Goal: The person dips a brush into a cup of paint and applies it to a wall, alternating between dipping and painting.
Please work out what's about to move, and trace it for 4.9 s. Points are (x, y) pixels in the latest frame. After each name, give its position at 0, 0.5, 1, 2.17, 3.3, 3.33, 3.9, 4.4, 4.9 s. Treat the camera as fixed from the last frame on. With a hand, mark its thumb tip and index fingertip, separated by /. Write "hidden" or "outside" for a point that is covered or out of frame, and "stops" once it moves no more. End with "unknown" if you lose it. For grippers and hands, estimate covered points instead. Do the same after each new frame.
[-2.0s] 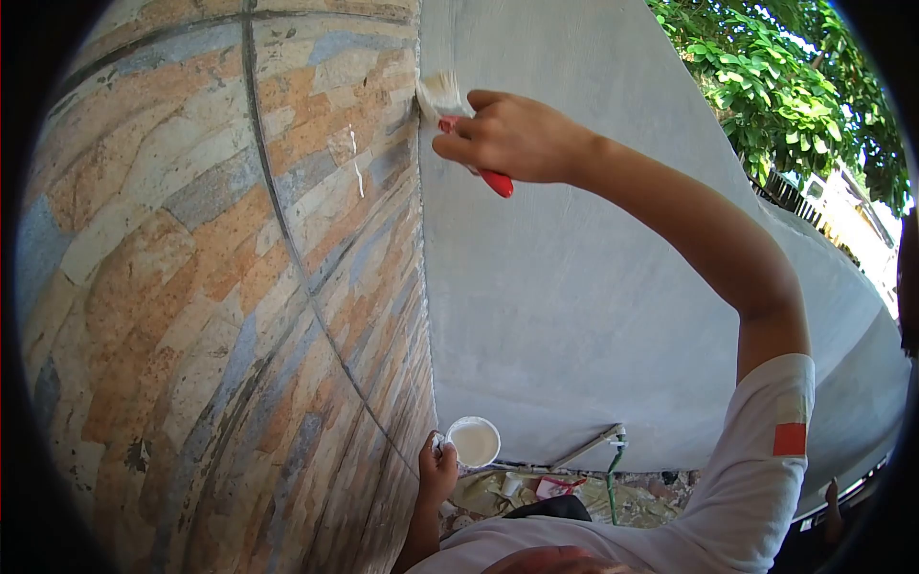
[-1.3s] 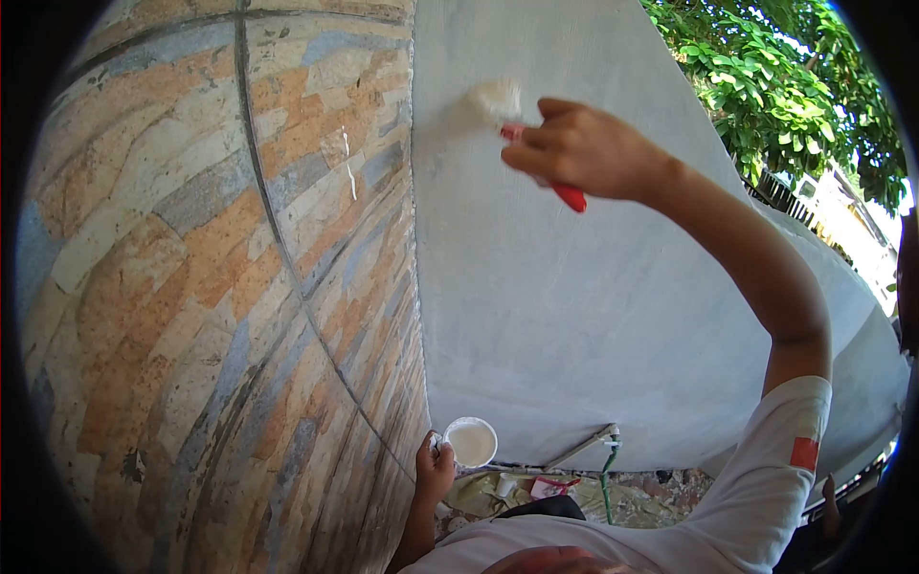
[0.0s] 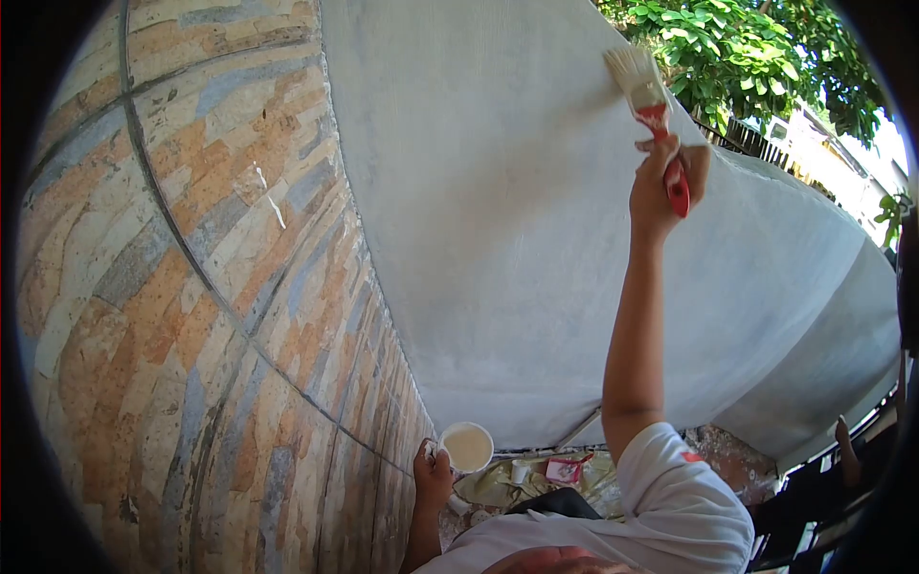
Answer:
red-handled paintbrush: (656, 126) (632, 19) (617, 53) (522, 207) (478, 44) (476, 39) (418, 20) (423, 314) (604, 413)
white plastic paint cup: (465, 448) (459, 443) (458, 444) (458, 446) (465, 450) (465, 450) (457, 451) (457, 453) (495, 442)
right hand: (669, 129)/(667, 150) outside (613, 47)/(622, 69) (536, 244)/(536, 242) unknown

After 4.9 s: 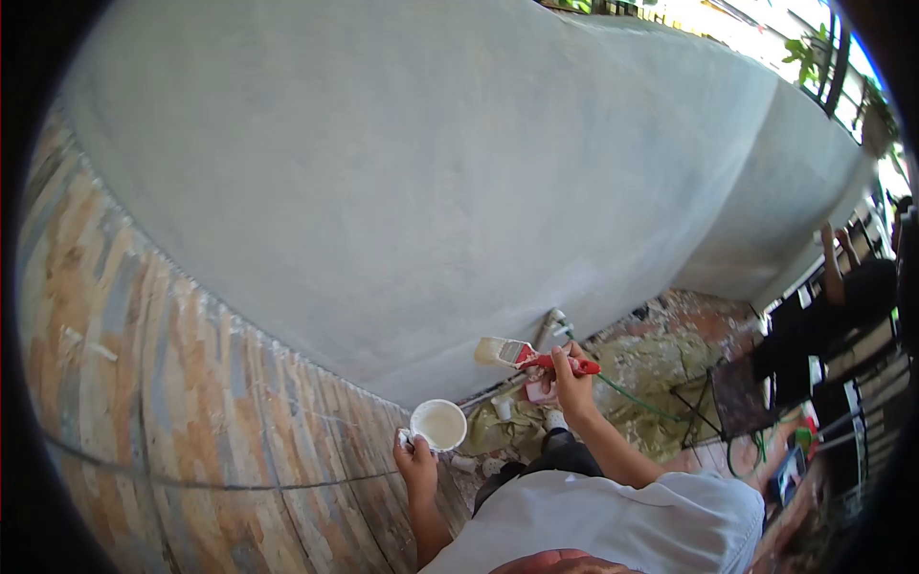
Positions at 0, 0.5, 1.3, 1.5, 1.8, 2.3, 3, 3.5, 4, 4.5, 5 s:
red-handled paintbrush: (534, 359) (627, 351) (723, 328) (724, 324) (715, 323) (694, 332) (665, 346) (667, 343) (662, 340) (709, 284) (736, 212)
white plastic paint cup: (438, 426) (525, 368) (666, 333) (678, 333) (675, 334) (657, 337) (626, 349) (620, 339) (623, 331) (629, 304) (640, 268)
left hand: (420, 435)/(421, 434) (504, 374)/(506, 375) (654, 333)/(654, 335) (666, 330)/(666, 334) (663, 329)/(660, 328) (643, 332)/(639, 329) (609, 345)/(606, 339) (602, 333)/(599, 325) (607, 326)/(611, 318) (616, 303)/(617, 303) (640, 263)/(624, 264)
right hand: (556, 345)/(555, 360) (654, 348)/(652, 355) (729, 326)/(730, 329) (724, 326)/(729, 325) (714, 321)/(720, 323) (711, 316)/(704, 328) (684, 330)/(683, 347) (694, 333)/(690, 343) (689, 338)/(682, 340) (728, 285)/(723, 290) (746, 220)/(742, 221)

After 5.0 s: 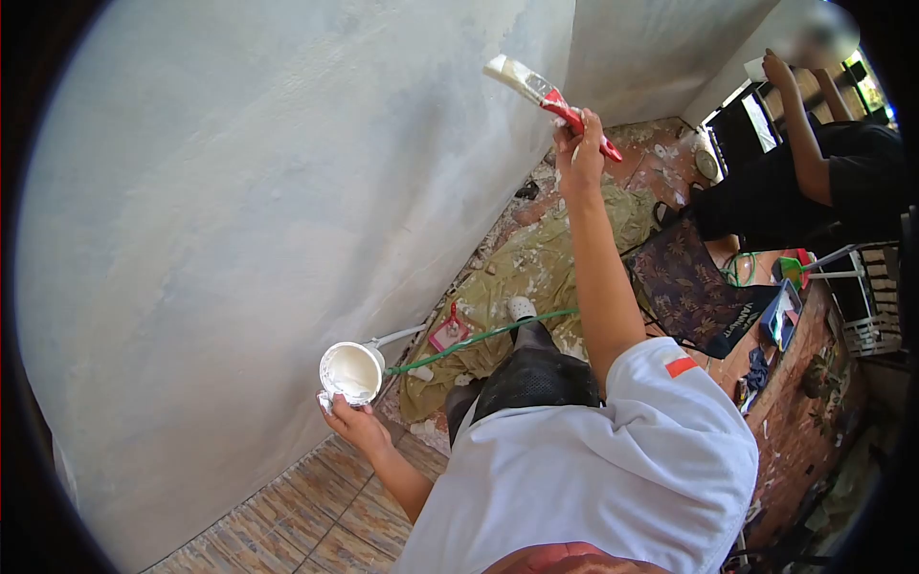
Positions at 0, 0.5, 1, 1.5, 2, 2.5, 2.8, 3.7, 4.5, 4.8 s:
red-handled paintbrush: (553, 103) (523, 152) (513, 106) (537, 60) (513, 144) (505, 97) (513, 134) (489, 111) (504, 128) (494, 25)
white plastic paint cup: (352, 373) (356, 377) (349, 387) (350, 375) (355, 362) (360, 357) (361, 355) (357, 355) (366, 355) (364, 358)
left hand: (332, 396)/(326, 387) (337, 398)/(331, 394) (334, 406)/(326, 409) (332, 397)/(327, 395) (339, 384)/(331, 381) (342, 378)/(331, 374) (342, 378)/(333, 371) (339, 382)/(324, 375) (346, 379)/(330, 371) (345, 382)/(332, 378)
right hand: (585, 113)/(574, 120) (535, 145)/(534, 154) (533, 112)/(530, 121) (560, 68)/(553, 79) (524, 133)/(522, 142) (525, 98)/(524, 108) (524, 128)/(523, 139) (505, 105)/(507, 119) (526, 121)/(522, 128) (536, 32)/(534, 47)

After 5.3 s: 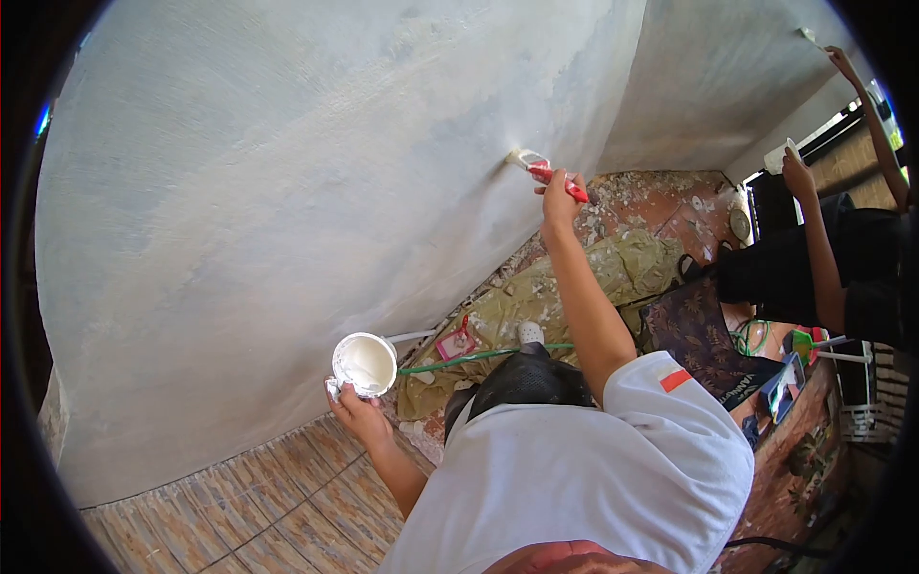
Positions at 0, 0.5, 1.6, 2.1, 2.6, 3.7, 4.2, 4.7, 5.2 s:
red-handled paintbrush: (544, 172) (559, 126) (545, 176) (534, 174) (556, 165) (528, 169) (484, 244) (404, 394) (389, 414)
white plastic paint cup: (365, 364) (370, 357) (364, 351) (365, 367) (361, 370) (372, 348) (380, 346) (393, 369) (381, 401)
left hand: (342, 387)/(330, 377) (346, 376)/(334, 367) (341, 370)/(329, 362) (342, 383)/(332, 375) (340, 385)/(329, 379) (349, 365)/(338, 353) (355, 364)/(352, 353) (374, 385)/(370, 376) (367, 414)/(365, 408)
right hand: (559, 167)/(557, 176) (568, 133)/(570, 147) (554, 171)/(557, 184) (542, 180)/(544, 190) (571, 173)/(570, 182) (543, 167)/(548, 183) (516, 234)/(529, 248) (421, 393)/(415, 388) (390, 407)/(408, 407)

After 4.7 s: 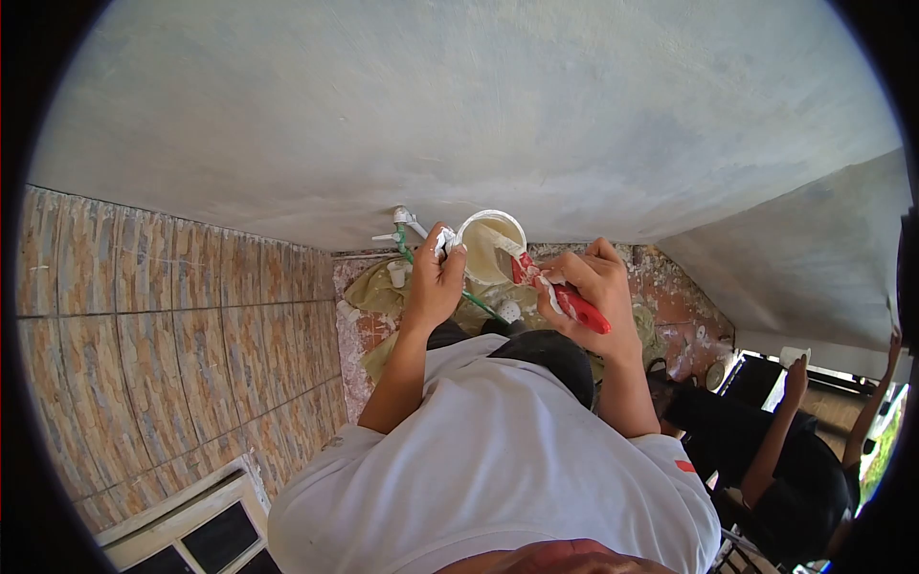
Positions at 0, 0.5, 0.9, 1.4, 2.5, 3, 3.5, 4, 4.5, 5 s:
red-handled paintbrush: (534, 276) (490, 283) (447, 290) (408, 290) (651, 181) (726, 74) (784, 71) (674, 149) hidden (695, 174)
white plastic paint cup: (491, 247) (450, 266) (387, 280) (333, 287) (372, 250) (404, 229) (384, 225) (386, 235) (394, 217) (407, 221)
left hand: (461, 247)/(459, 237) (422, 268)/(421, 262) (359, 283)/(359, 261) (311, 290)/(313, 284) (342, 266)/(344, 259) (372, 243)/(373, 235) (356, 243)/(354, 233) (356, 249)/(350, 238) (362, 233)/(360, 222) (378, 236)/(374, 226)
right hand: (547, 287)/(558, 278) (505, 277)/(524, 290) (476, 280)/(485, 293) (439, 292)/(439, 306) (674, 194)/(668, 206) (750, 108)/(742, 133) (819, 117)/(806, 140) (697, 165)/(691, 190) unknown

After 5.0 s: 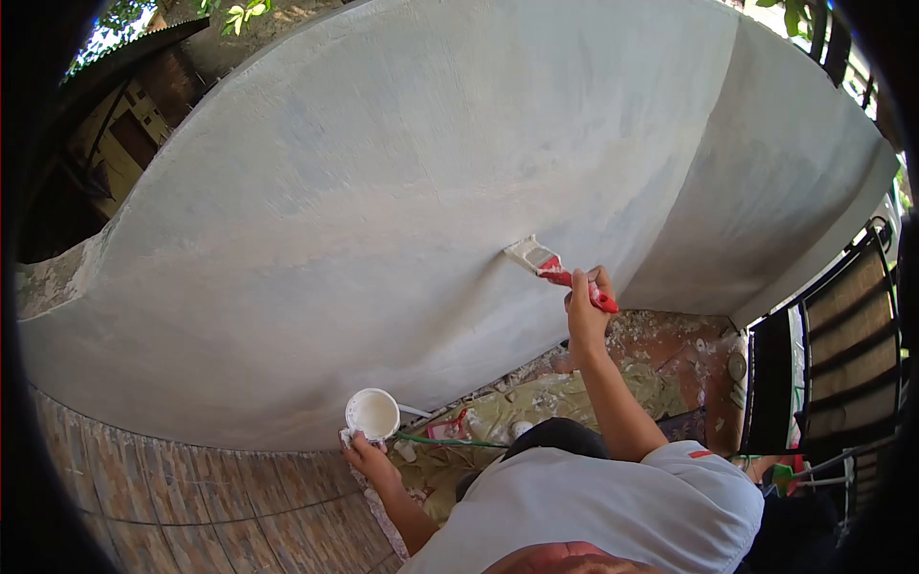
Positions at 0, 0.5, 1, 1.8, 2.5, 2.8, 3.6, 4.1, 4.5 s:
red-handled paintbrush: (556, 273) (474, 180) (607, 154) (616, 138) (624, 186) (666, 35) (659, 41) (609, 225) (609, 74)
white plastic paint cup: (372, 415) (378, 407) (362, 410) (383, 389) (386, 383) stops
left hand: (355, 433)/(351, 426) (360, 425)/(358, 419) (345, 429)/(346, 423) (363, 406)/(355, 399) (365, 399)/(359, 392) (368, 399)/(360, 392) (374, 397)/(372, 390) (370, 400)/(360, 395) (372, 401)/(373, 396)
right hand: (580, 268)/(584, 288) (509, 190)/(521, 216) (640, 172)/(637, 198) (648, 138)/(649, 159) (650, 186)/(652, 205) (685, 38)/(688, 67) (690, 56)/(693, 77) (632, 222)/(633, 241) (653, 96)/(652, 129)

